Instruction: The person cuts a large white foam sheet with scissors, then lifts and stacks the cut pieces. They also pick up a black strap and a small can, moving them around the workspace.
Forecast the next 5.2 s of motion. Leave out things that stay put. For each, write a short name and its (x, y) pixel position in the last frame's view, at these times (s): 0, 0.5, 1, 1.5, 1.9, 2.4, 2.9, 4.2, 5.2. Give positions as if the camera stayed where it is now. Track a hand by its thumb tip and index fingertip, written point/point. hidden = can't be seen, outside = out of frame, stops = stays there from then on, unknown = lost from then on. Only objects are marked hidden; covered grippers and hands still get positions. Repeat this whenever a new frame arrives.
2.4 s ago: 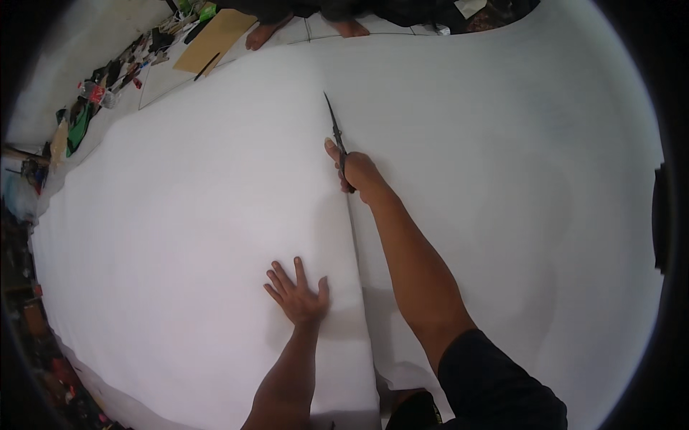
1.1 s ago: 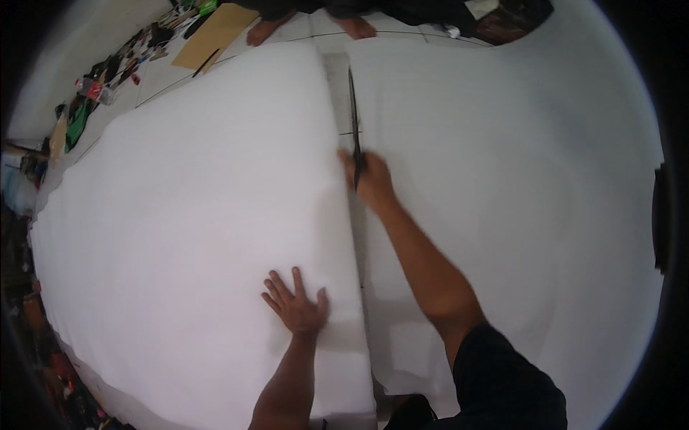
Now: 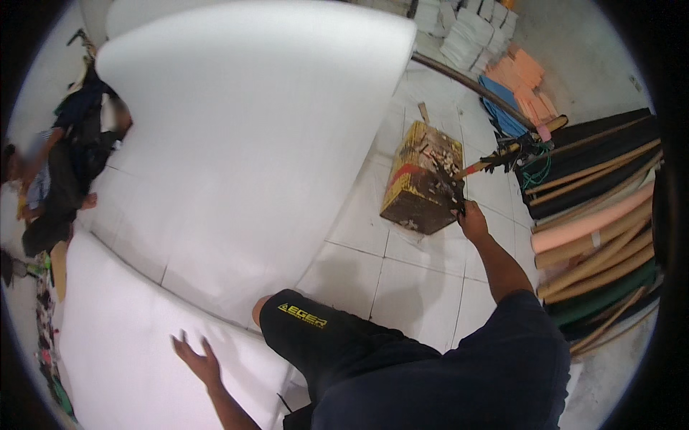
black scissors: (452, 189) (435, 180) hidden hidden hidden hidden hidden hidden hidden
large white padding roll on a metal rod: (258, 97) (258, 97) (261, 57) (239, 53) (240, 59) (226, 69) (224, 35) (191, 54) (191, 54)
left hand: (201, 341)/(181, 333) outside (233, 417)/(229, 419) (233, 418)/(230, 419) (236, 420)/(233, 420) (235, 419)/(232, 420) outside outside (551, 394)/(547, 383)
right hand: (458, 214)/(464, 204) (446, 208)/(454, 203) (383, 105)/(397, 88) (395, 83)/(411, 67) (395, 58)/(391, 62) (382, 74)/(393, 58) (384, 42)/(387, 25) (361, 429)/(343, 410) outside

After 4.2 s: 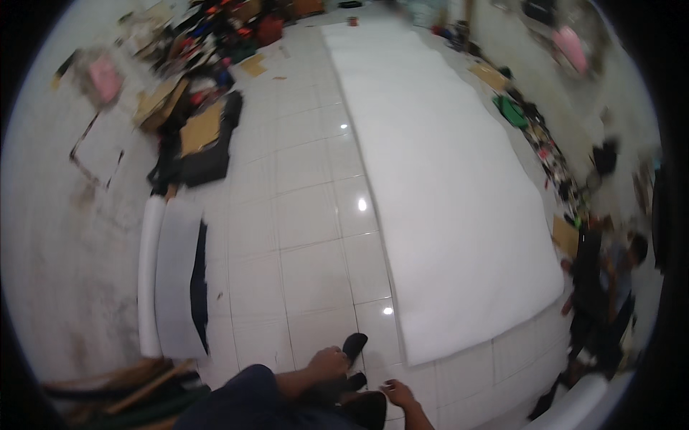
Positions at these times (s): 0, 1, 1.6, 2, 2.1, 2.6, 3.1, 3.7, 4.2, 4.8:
ribbed translucent white foam roll: (162, 277) (162, 277) (162, 277) (162, 277) (162, 277) (152, 259) (127, 241) (157, 197) (249, 131) (268, 44)
left hand: (344, 365)/(341, 358) (241, 409)/(241, 409) (156, 383)/(158, 386) (152, 323)/(139, 317) (151, 315)/(136, 305) (124, 307)/(121, 304) (87, 291)/(84, 290) (80, 252)/(78, 245) (110, 132)/(115, 122) (211, 6)/outside
right hand: (380, 388)/(387, 385) (321, 363)/(331, 358) (192, 319)/(201, 316) (191, 307)/(204, 302) (189, 296)/(207, 290) (152, 284)/(159, 284) (114, 282)/(123, 285) (134, 295)/(153, 305) (217, 153)/(209, 101) (295, 20)/(309, 18)

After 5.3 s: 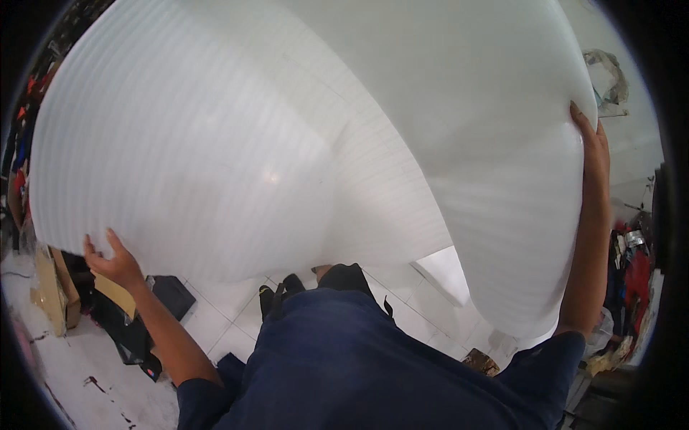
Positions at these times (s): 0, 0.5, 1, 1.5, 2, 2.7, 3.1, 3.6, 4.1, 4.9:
ribbed translucent white foam roll: (398, 150) (385, 108) (373, 23) outside outside outside outside outside outside (194, 9)
left hand: (109, 229)/(87, 236) (207, 178)/(207, 176) (278, 71)/(271, 74) (241, 29)/(244, 34) (208, 22)/(212, 25) outside outside outside outside outside
right hand: (574, 104)/(574, 105) outside/(515, 3) outside outside outside outside outside outside outside outside

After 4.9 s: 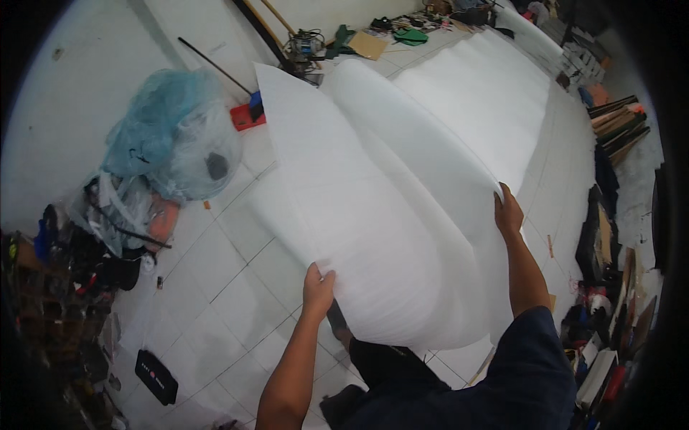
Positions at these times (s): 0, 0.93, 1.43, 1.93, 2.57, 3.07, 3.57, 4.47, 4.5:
ribbed translucent white foam roll: (409, 204) (424, 177) (430, 168) stops
left hand: (332, 273)/(328, 262) (332, 234)/(330, 234) unknown
right hand: (497, 194)/(502, 182) (338, 371)/(351, 372) (306, 355)/(311, 359) (313, 379)/(315, 384) (304, 374)/(308, 377) (262, 329)/(277, 332) (326, 363)/(331, 368) (270, 367)/(278, 368) (267, 370)/(275, 373)

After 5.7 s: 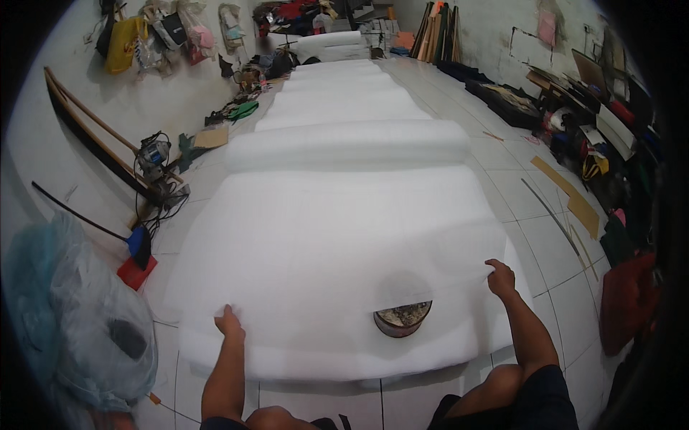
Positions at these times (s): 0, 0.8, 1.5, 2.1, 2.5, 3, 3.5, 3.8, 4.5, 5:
ribbed translucent white foam roll: (347, 172) (360, 181) (354, 208) (354, 213) (359, 214) (370, 230) (380, 208) (370, 224) (355, 244) (351, 246)
small red tin can: (402, 310) (402, 310) (402, 310) (402, 311) (411, 327) (410, 405) stops
left hand: (229, 303)/(226, 303) (228, 321)/(221, 318) (257, 324)/(257, 327) (286, 334)/(274, 341) (290, 335)/(281, 339) (282, 335)/(269, 330) (279, 331)/(270, 341) (279, 327)/(273, 346) (269, 332)/(259, 336) (283, 331)/(272, 326)
right hand: (496, 274)/(492, 263) (499, 284)/(498, 274) (519, 288)/(528, 271) (406, 303)/(418, 297) (416, 334)/(423, 322) (418, 420)/(417, 405) (415, 418)/(411, 404) (488, 323)/(499, 311) (476, 350)/(484, 345) outside/(437, 419)

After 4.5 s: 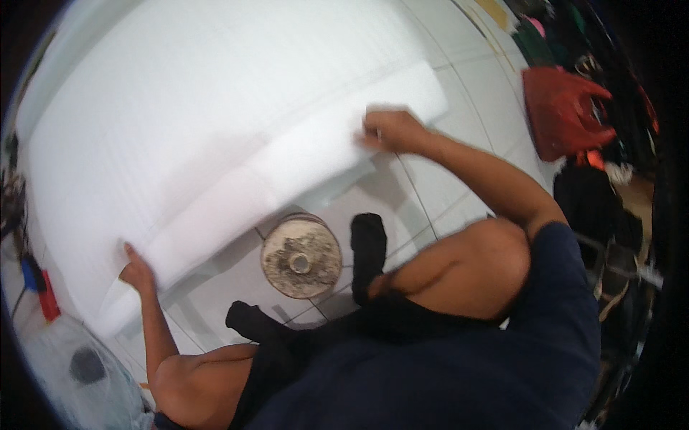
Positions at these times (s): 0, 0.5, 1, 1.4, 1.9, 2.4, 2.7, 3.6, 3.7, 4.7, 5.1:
ribbed translucent white foam roll: (172, 75) (160, 83) (160, 90) (152, 92) (166, 52) (183, 8) (193, 3) (199, 2) (193, 7) (197, 32) (189, 37)
left hand: (128, 244)/(128, 253) (130, 237)/(123, 238) (132, 236)/(130, 239) (132, 236)/(129, 240) (132, 244)/(137, 251) (123, 265)/(128, 257) (123, 270)/(123, 262) (131, 275)/(134, 275) (133, 277)/(135, 278) (131, 274)/(127, 271) (133, 276)/(128, 273)
right hand: (365, 144)/(376, 135) (355, 262)/(355, 243) (353, 248)/(351, 237) (352, 251)/(351, 238) (424, 147)/(442, 140) (419, 76)/(417, 96) (422, 97)/(441, 98) (451, 102)/(460, 103) (449, 101)/(459, 103) (435, 94)/(442, 101) (437, 95)/(443, 89)

